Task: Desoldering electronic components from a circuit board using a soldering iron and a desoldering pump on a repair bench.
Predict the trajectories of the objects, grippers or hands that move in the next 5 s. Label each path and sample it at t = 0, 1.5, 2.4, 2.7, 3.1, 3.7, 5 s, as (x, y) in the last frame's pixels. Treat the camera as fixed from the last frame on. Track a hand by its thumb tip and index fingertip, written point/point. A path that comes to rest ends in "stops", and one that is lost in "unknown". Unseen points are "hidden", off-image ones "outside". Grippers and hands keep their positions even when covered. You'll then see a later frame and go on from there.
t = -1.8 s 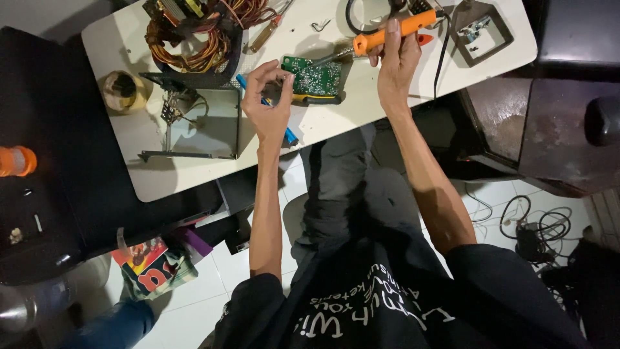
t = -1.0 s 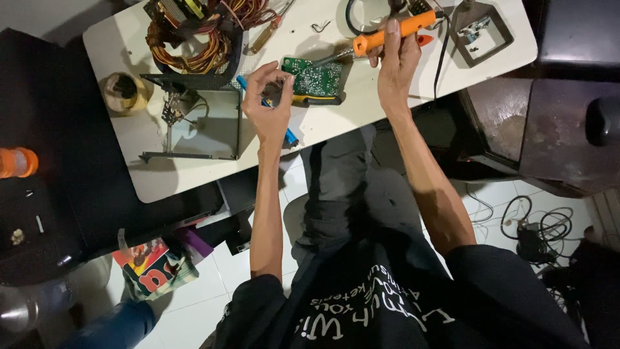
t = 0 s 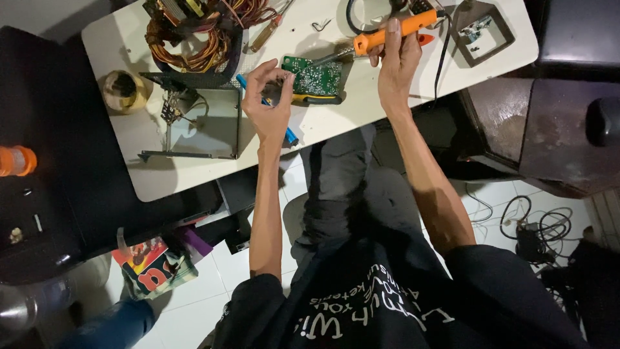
blue desoldering pump: (266, 105) (267, 109) (235, 104) (232, 82) stops
left hand: (290, 76)/(276, 62) (283, 108)/(250, 106) (225, 112)/(246, 81) (223, 87)/(225, 63) (230, 89)/(213, 64) (229, 92)/(208, 73) (232, 89)/(207, 72)

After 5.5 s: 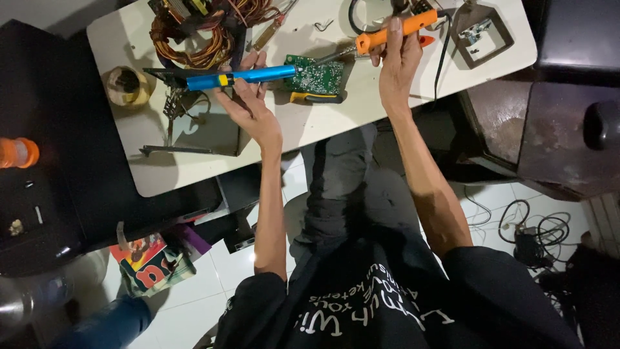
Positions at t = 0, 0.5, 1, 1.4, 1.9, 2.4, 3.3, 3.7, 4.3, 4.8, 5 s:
orange soldering iron: (379, 37) (379, 37) (379, 37) (380, 37) (390, 34) (389, 35) (385, 36) (380, 41) (388, 79) (368, 103) (367, 103)
blue desoldering pump: (242, 78) (246, 79) (250, 81) (252, 81) (228, 87) (209, 105) (203, 83) (230, 62) (238, 55) (237, 32) (241, 36)
left hand: (240, 86)/(211, 73) (247, 84)/(229, 67) (253, 88)/(230, 69) (255, 87)/(239, 70) (217, 101)/(208, 80) (153, 126)/(213, 122) (173, 86)/(192, 69) (218, 63)/(215, 41) (230, 60)/(235, 44) (231, 38)/(236, 18) (235, 44)/(225, 24)
right hand: (397, 28)/(386, 34) (396, 28)/(386, 34) (395, 29)/(386, 39) (397, 28)/(387, 40) (411, 31)/(401, 44) (410, 27)/(400, 41) (404, 29)/(392, 35) (395, 39)/(380, 35) (385, 77)/(392, 75) (364, 104)/(374, 104) (360, 105)/(372, 105)

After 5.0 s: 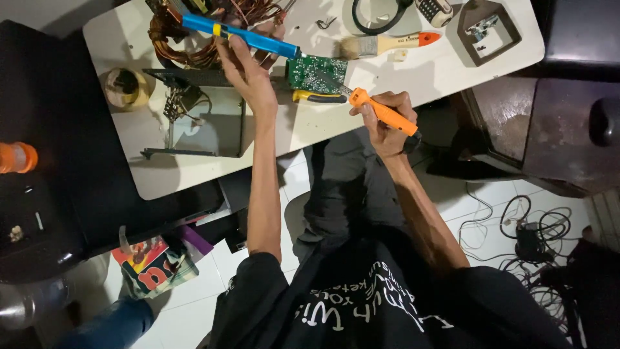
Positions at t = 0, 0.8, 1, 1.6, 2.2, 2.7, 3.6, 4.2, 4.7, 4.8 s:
orange soldering iron: (370, 104) (367, 104) (368, 104) (367, 103) (367, 104) (367, 103) (398, 47) (392, 30) (390, 36) (392, 37)
blue desoldering pump: (241, 37) (241, 41) (241, 41) (241, 41) (241, 41) (242, 41) (244, 46) (244, 54) (243, 61) (244, 60)
left hand: (236, 45)/(225, 24) (236, 50)/(235, 29) (236, 52)/(222, 34) (237, 49)/(227, 29) (235, 50)/(232, 29) (238, 50)/(236, 31) (237, 52)/(240, 29) (235, 62)/(239, 38) (239, 70)/(238, 46) (239, 71)/(238, 47)
right hand: (364, 106)/(375, 105) (362, 107)/(372, 106) (361, 106)/(374, 107) (362, 106)/(372, 105) (361, 106)/(373, 107) (363, 105)/(374, 106) (402, 46)/(400, 40) (393, 32)/(387, 29) (390, 30)/(385, 44) (393, 29)/(394, 45)

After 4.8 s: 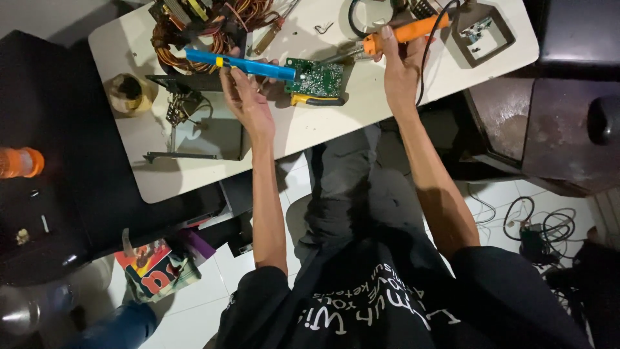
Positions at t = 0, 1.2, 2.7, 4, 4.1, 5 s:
orange soldering iron: (386, 38) (396, 36) (383, 76) (377, 41) (375, 39) (379, 34)
blue desoldering pump: (241, 64) (233, 66) (347, 102) (244, 92) (243, 88) (242, 83)
left hand: (237, 74)/(236, 51) (229, 76)/(221, 55) (374, 83)/(371, 78) (226, 94)/(233, 61) (229, 88)/(230, 59) (240, 93)/(212, 97)
right hand: (387, 30)/(388, 46) (417, 33)/(409, 25) (383, 98)/(393, 61) (386, 44)/(382, 31) (384, 40)/(382, 29) (388, 28)/(382, 26)

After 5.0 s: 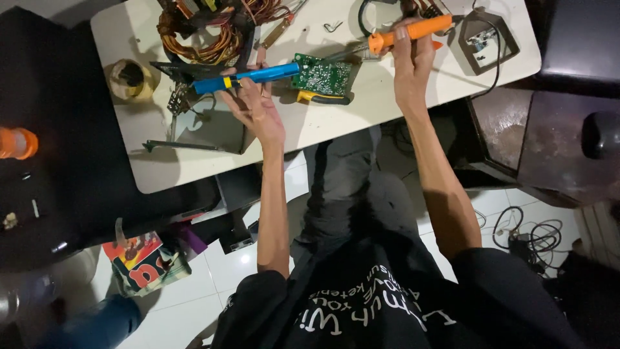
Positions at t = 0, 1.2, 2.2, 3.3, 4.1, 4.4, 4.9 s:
blue desoldering pump: (248, 78) (249, 74) (249, 74) (255, 76) (264, 83) (264, 82) (264, 72)
left hand: (246, 88)/(216, 90) (252, 83)/(216, 75) (251, 83)/(216, 80) (256, 82)/(239, 66) (270, 88)/(257, 72) (272, 86)/(257, 71) (274, 76)/(259, 60)

